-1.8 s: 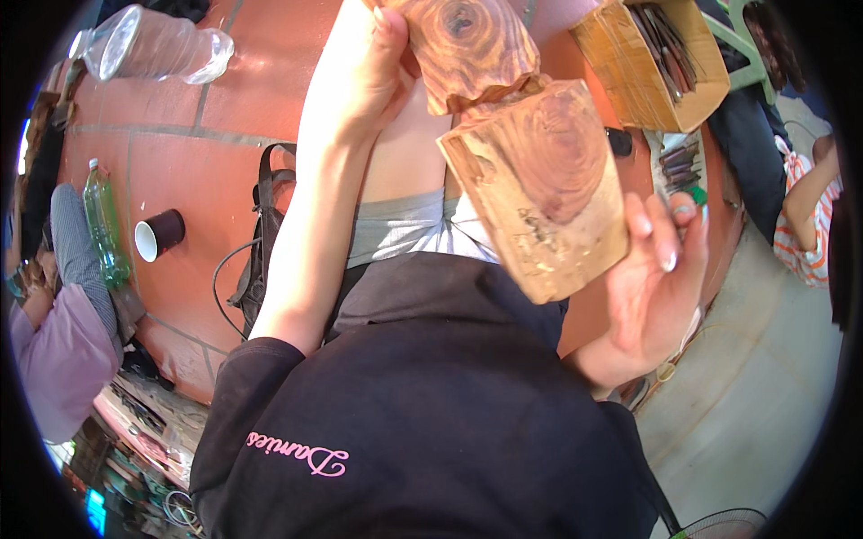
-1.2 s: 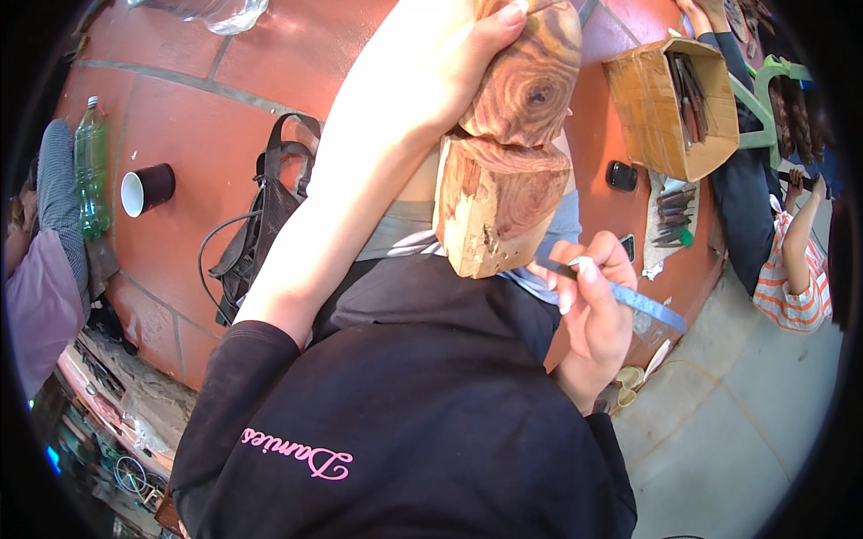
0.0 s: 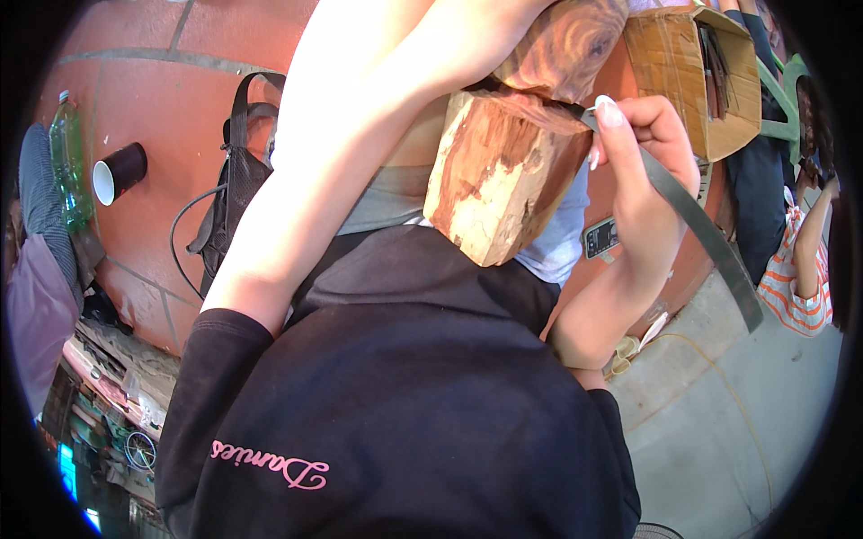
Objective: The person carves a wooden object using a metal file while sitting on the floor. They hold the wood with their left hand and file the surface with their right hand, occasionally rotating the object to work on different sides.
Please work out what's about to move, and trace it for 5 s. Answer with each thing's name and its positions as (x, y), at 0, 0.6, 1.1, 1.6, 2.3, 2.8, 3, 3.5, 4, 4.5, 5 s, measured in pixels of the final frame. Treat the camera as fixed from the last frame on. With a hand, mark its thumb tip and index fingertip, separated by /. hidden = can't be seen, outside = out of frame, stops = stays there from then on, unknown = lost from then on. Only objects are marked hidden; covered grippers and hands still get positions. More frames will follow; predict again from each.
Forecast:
right hand: (603, 104)/(606, 119) (597, 111)/(605, 142) (606, 107)/(613, 142) (591, 111)/(611, 141) (597, 112)/(607, 140) (603, 115)/(610, 142) (599, 107)/(605, 134) (600, 116)/(609, 143) (596, 107)/(606, 134) (598, 104)/(598, 129) (611, 108)/(604, 137)

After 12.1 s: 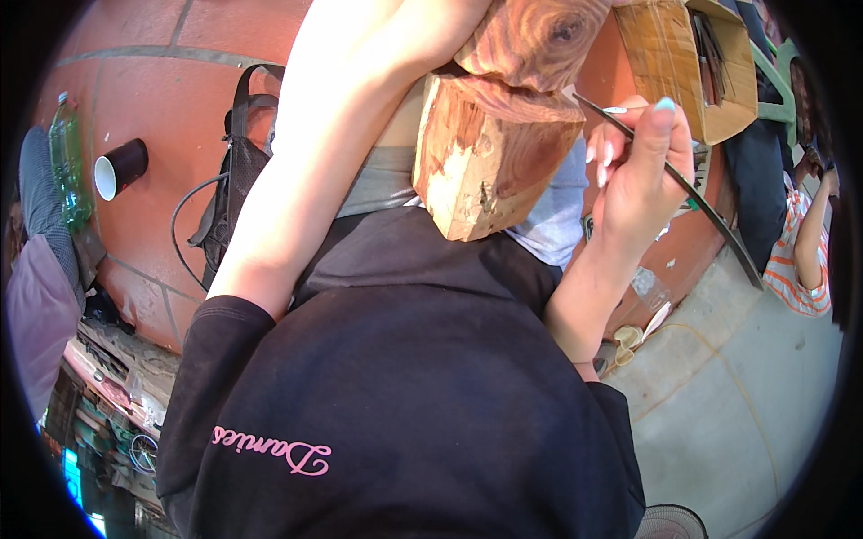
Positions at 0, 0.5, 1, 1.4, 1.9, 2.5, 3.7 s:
long flat metal file: (678, 178) (660, 202) (665, 188) (659, 197) (694, 156) (675, 182) (658, 194)
right hand: (646, 98)/(628, 133) (543, 102)/(573, 116) (567, 80)/(595, 121) (560, 77)/(586, 120) (578, 69)/(593, 110) (566, 86)/(595, 127) (564, 88)/(592, 137)

